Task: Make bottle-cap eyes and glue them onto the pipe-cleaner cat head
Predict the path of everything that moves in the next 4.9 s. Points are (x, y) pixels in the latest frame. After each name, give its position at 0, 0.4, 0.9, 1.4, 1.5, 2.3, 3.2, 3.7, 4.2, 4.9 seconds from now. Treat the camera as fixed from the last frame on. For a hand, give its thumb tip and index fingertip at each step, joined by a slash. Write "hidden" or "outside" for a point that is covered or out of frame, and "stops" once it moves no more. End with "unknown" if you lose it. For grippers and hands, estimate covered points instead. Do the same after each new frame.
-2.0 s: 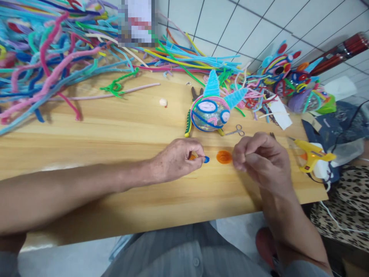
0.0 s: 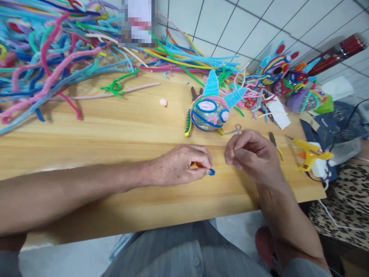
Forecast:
small blue pipe-cleaner coil: (212, 172) (209, 162) (209, 144) (206, 142) (206, 143) (206, 147) (208, 149) (208, 153) (208, 155) (207, 151)
orange coil with blue center: (210, 153) (207, 150) (207, 150) (208, 149) (209, 148) (217, 141) stops
left hand: (208, 170)/(209, 176) (203, 161)/(205, 167) (207, 146)/(205, 149) (203, 143)/(202, 148) (203, 143)/(202, 148) (205, 148)/(202, 153) (209, 151)/(205, 155) (208, 153)/(205, 157) (207, 156)/(205, 159) (208, 153)/(204, 154)
right hand: (229, 150)/(239, 152) (265, 134)/(268, 135) (263, 146)/(264, 145) (208, 153)/(206, 152) (211, 151)/(209, 151) (210, 150)/(210, 150) (210, 151)/(211, 154) (210, 154)/(211, 157) (210, 157)/(213, 161) (212, 153)/(213, 155)

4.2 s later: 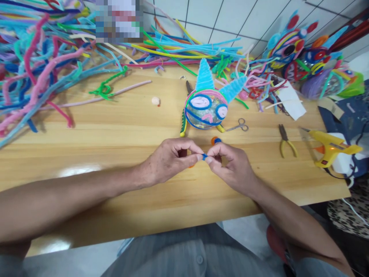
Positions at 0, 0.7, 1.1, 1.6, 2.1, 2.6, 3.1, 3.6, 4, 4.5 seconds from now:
right hand: (208, 158)/(210, 163) (210, 155)/(211, 156) (209, 154)/(209, 156) (207, 155)/(207, 159) (208, 156)/(206, 157) (209, 155)/(207, 156) (210, 155)/(210, 160) (211, 155)/(210, 156) (212, 155)/(212, 161) (212, 156)/(213, 160)

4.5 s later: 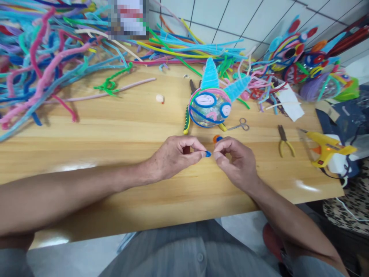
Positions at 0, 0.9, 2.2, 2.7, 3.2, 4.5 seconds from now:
right hand: (215, 153)/(216, 157) (215, 152)/(213, 150) (218, 153)/(219, 153) (220, 147)/(217, 150) (212, 151)/(208, 152) (210, 154)/(209, 156)

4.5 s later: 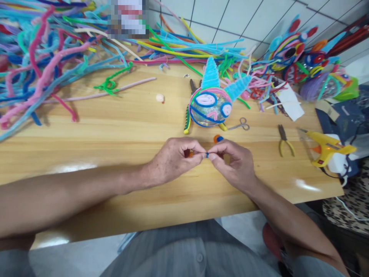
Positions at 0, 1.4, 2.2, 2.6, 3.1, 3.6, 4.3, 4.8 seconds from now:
right hand: (211, 153)/(210, 156) (213, 153)/(212, 158) (211, 152)/(211, 153) (210, 152)/(211, 155) (211, 154)/(210, 157) (216, 150)/(218, 154) (218, 149)/(217, 139) (213, 153)/(208, 150)

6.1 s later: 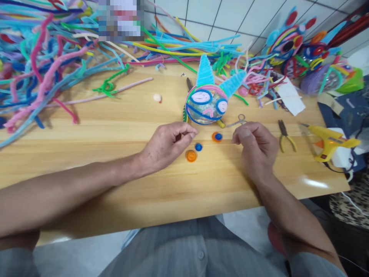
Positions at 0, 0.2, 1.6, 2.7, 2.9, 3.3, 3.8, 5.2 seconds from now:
yellow hot glue gun: (330, 141) (330, 141) (330, 141) (330, 141) (334, 139) (329, 138) (338, 135) (250, 141)
left hand: (192, 136)/(196, 138) (192, 138)/(196, 141) (166, 105)/(168, 105) (160, 110)/(156, 112) (160, 106)/(155, 108) (155, 107)/(151, 110) (163, 113)/(159, 114) (162, 115)/(162, 117)
right hand: (241, 129)/(235, 138) (255, 126)/(249, 138) (204, 148)/(203, 151) (312, 158)/(310, 161) (325, 158)/(329, 160) (311, 144)/(315, 148) (317, 139)/(313, 144) (235, 144)/(240, 138)

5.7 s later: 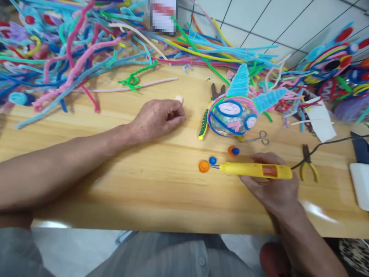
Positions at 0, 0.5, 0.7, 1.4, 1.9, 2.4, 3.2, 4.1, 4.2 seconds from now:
yellow hot glue gun: (255, 170) (246, 172) (245, 171) (243, 171) (243, 170) (242, 170) (256, 169) outside outside
right hand: (240, 167)/(248, 158) (243, 167)/(244, 163) (243, 167)/(243, 164) (240, 167)/(242, 165) (239, 167)/(242, 164) (240, 167)/(241, 164) (243, 169)/(247, 161) outside (365, 172)/(360, 182)

